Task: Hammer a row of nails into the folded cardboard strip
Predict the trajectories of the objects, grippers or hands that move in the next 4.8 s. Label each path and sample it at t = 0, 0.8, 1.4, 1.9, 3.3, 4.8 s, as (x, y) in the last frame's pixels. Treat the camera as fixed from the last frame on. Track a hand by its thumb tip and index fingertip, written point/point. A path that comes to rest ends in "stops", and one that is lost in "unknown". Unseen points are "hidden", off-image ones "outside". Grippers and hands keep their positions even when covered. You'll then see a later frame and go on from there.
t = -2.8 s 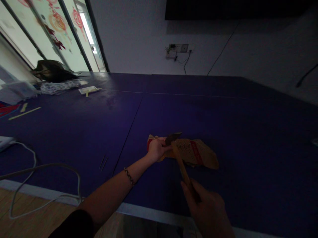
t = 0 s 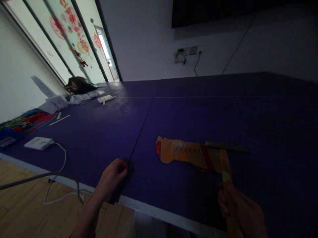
wooden-handled hammer: (227, 177) (225, 177) (220, 177) (218, 177) (218, 177) (190, 166)
thin metal nail: (124, 169) (150, 166) (160, 155) (174, 146) stops
left hand: (127, 169)/(127, 172) (147, 175)/(149, 171) (162, 159)/(161, 157) (174, 148)/(172, 148) (176, 150)/(176, 151) (178, 150)/(177, 152)
right hand: (222, 183)/(219, 189) (221, 183)/(215, 187) (217, 182)/(213, 190) (214, 181)/(212, 194) (214, 182)/(211, 190) (189, 184)/(188, 191)

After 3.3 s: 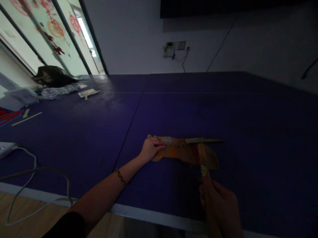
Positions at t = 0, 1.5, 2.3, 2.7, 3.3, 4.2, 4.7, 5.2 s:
wooden-handled hammer: (204, 171) (179, 163) (174, 163) (177, 163) (177, 163) (174, 163) (212, 167) (187, 166)
right hand: (201, 176)/(198, 183) (178, 181)/(177, 187) (176, 180)/(175, 184) (178, 180)/(176, 182) (179, 182)/(176, 184) (176, 181)/(175, 184) (208, 173)/(204, 177) (190, 185)/(187, 188)

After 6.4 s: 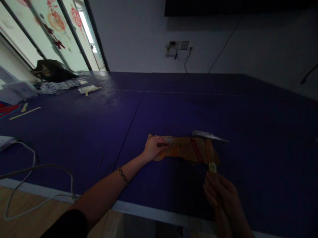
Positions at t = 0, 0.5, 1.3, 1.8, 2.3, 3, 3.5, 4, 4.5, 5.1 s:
thin metal nail: (101, 160) (101, 160) (101, 160) (100, 160) (125, 143) (159, 138) (162, 144) stops
left hand: (168, 147)/(168, 146) (166, 149)/(166, 137) (124, 153)/(126, 150) (101, 162)/(101, 167) (125, 142)/(125, 140) (158, 139)/(158, 139) (162, 146)/(161, 146) stops
right hand: (207, 175)/(210, 186) (207, 175)/(210, 185) (206, 174)/(210, 186) (205, 174)/(209, 185) (203, 174)/(206, 182) (202, 172)/(204, 183) stops

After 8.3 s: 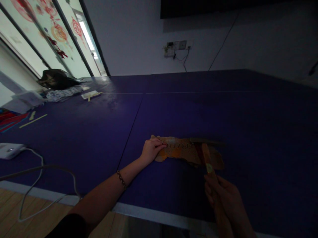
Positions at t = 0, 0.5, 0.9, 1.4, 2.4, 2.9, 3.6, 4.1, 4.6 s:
wooden-handled hammer: (209, 169) (213, 170) (180, 160) (178, 162) (178, 161) (176, 162) (182, 163) (194, 165) (187, 165)
right hand: (203, 175)/(206, 186) (204, 176)/(208, 190) (180, 177)/(184, 188) (179, 179)/(182, 186) (179, 180)/(180, 186) (180, 181)/(180, 187) (183, 182)/(182, 183) (195, 188)/(191, 182) (189, 186)/(188, 184)

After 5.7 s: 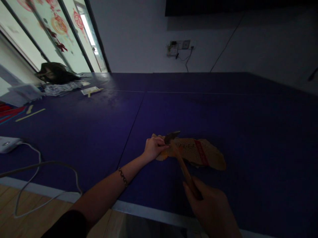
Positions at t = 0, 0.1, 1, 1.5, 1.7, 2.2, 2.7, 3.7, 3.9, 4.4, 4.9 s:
wooden-handled hammer: (182, 163) (183, 163) (199, 167) (188, 165) (190, 165) (187, 165) (241, 161) (269, 157) (271, 157) (262, 156) (262, 156)
left hand: (169, 146)/(167, 150) (169, 146)/(168, 148) (173, 147)/(172, 144) (173, 147)/(170, 148) (173, 147)/(171, 147) (172, 147)/(169, 147) (172, 150)/(169, 132) (159, 189)/(154, 167) (158, 189)/(155, 172) stops
right hand: (185, 181)/(184, 187) (187, 182)/(185, 187) (200, 188)/(196, 185) (192, 185)/(191, 188) (192, 186)/(192, 185) (192, 187)/(191, 188) (241, 184)/(241, 176) (271, 172)/(277, 181) (272, 171)/(278, 181) (265, 167)/(269, 176) (263, 167)/(268, 175)

